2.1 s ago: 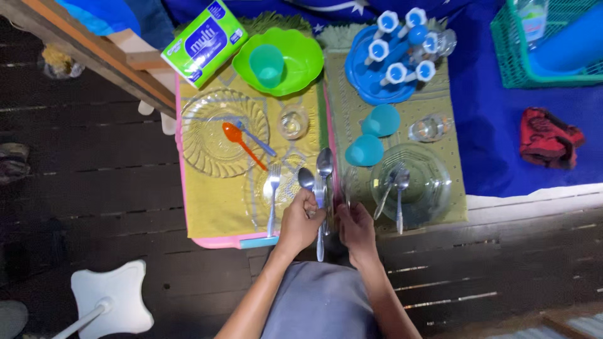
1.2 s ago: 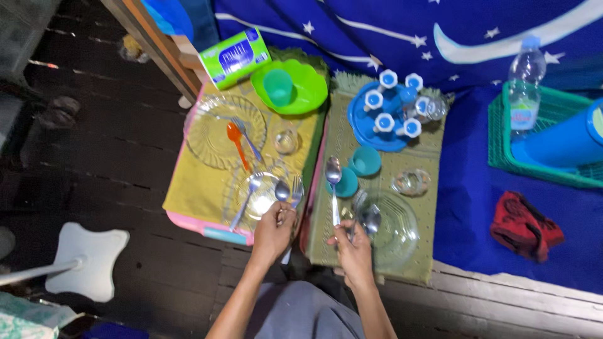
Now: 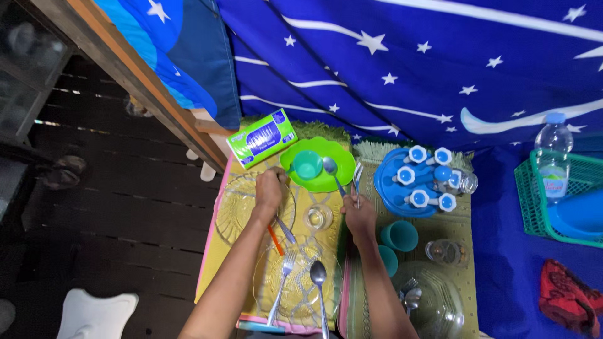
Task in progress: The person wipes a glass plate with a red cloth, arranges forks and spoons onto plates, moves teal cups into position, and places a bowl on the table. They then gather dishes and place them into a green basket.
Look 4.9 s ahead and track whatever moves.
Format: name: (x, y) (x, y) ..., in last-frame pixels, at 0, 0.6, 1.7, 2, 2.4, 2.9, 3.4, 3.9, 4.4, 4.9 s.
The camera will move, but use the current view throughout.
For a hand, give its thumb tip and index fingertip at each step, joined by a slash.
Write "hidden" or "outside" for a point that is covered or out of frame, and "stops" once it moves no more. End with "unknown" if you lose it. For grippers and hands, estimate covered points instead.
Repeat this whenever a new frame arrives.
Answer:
long metal spoon: (337, 182) (336, 182) (361, 189) stops
metal fork: (281, 176) (279, 177) (308, 185) stops
metal fork: (356, 186) (364, 196) outside outside outside outside (517, 302) (559, 272) (581, 242) (560, 245)
metal fork: (358, 186) (366, 196) outside outside outside outside outside outside outside outside
blue cutlery holder with clear lid: (582, 213) (582, 213) (582, 213) (582, 213) (582, 213) (582, 213) (582, 213) (582, 213) (583, 241) (579, 257)
left hand: (282, 174)/(284, 171) (283, 178)/(276, 173) outside outside outside outside (516, 335)/(512, 322) (570, 300)/(566, 301) outside/(591, 241) (601, 268)/(573, 255)
right hand: (346, 197)/(345, 202) (353, 206)/(353, 205) outside/(468, 338) outside outside outside (588, 334)/(596, 334) outside outside outside

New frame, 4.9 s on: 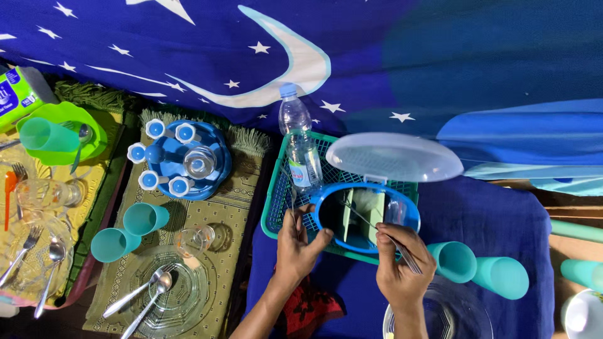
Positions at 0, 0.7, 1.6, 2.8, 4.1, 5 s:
metal fork: (293, 205) (301, 210) (297, 212) (303, 212) (290, 204) (289, 201)
metal fork: (379, 232) (363, 227) (344, 232) hidden hidden hidden
right hand: (382, 232)/(382, 228) (355, 221)/(353, 210) (347, 218)/(340, 212) (331, 237)/(325, 232) (429, 251)/(433, 247) (443, 262)/(449, 271)

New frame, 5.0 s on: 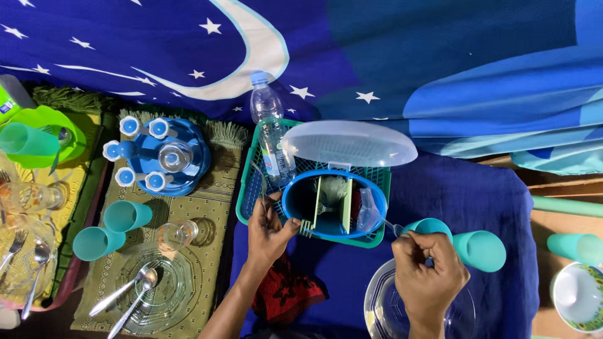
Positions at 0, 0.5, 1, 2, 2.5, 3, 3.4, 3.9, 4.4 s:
metal fork: (263, 188) (271, 184) (250, 207) (146, 332) outside outside outside outside outside
blue cutlery holder with clear lid: (334, 203) (335, 192) (326, 191) stops
clear plastic spoon: (388, 224) (378, 231) (324, 241) (174, 336) outside outside outside outside outside
left hand: (297, 219)/(282, 199) (301, 203)/(286, 192) (275, 231)/(263, 227) (172, 333)/(149, 336) outside outside outside outside outside
right hand: (408, 234)/(412, 242) (403, 249)/(407, 251) (349, 257)/(351, 255) outside outside outside outside outside outside

